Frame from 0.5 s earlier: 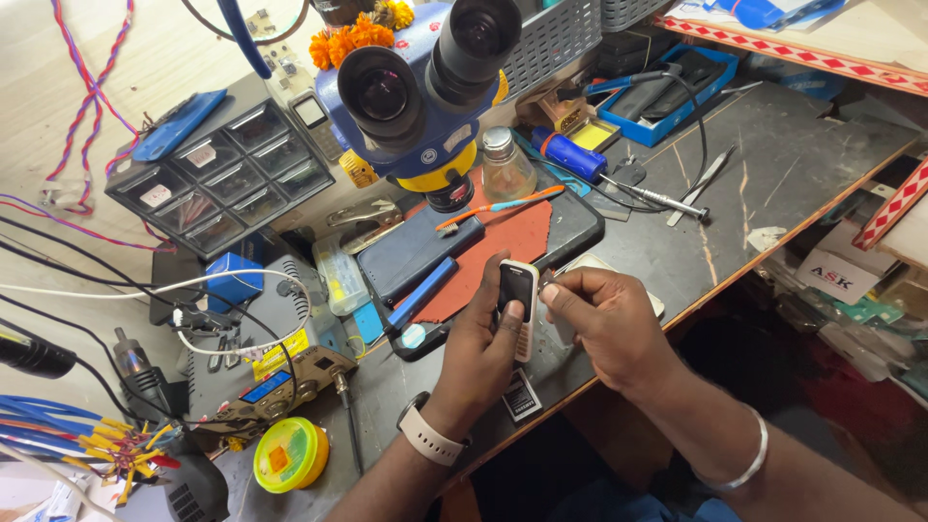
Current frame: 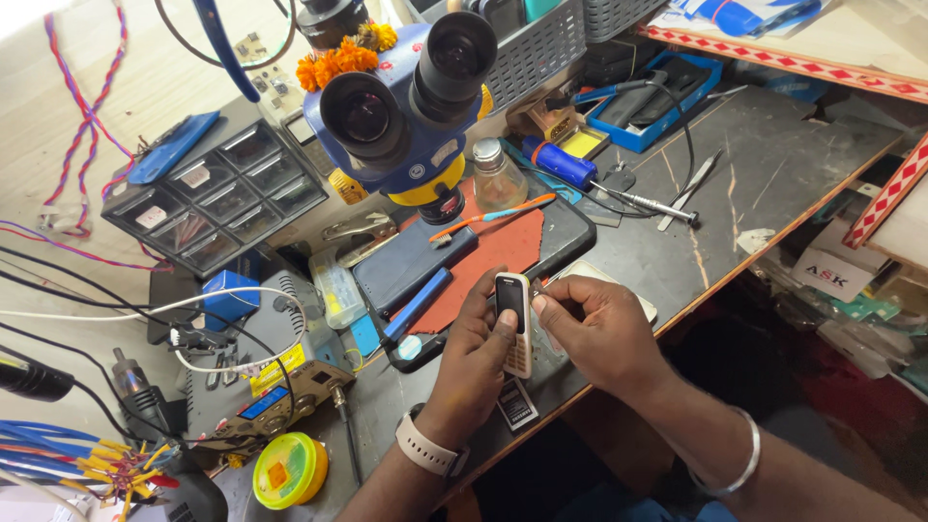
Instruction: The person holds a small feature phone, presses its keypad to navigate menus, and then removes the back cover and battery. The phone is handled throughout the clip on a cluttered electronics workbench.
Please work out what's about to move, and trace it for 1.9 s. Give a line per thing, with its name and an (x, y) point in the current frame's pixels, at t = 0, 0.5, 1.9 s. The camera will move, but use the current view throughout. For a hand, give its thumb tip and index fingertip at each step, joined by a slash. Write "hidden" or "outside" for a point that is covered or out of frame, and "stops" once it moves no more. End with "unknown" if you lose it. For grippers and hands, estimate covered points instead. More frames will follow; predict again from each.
right hand: (537, 306)/(529, 304) (540, 303)/(539, 312) (534, 319)/(531, 325)

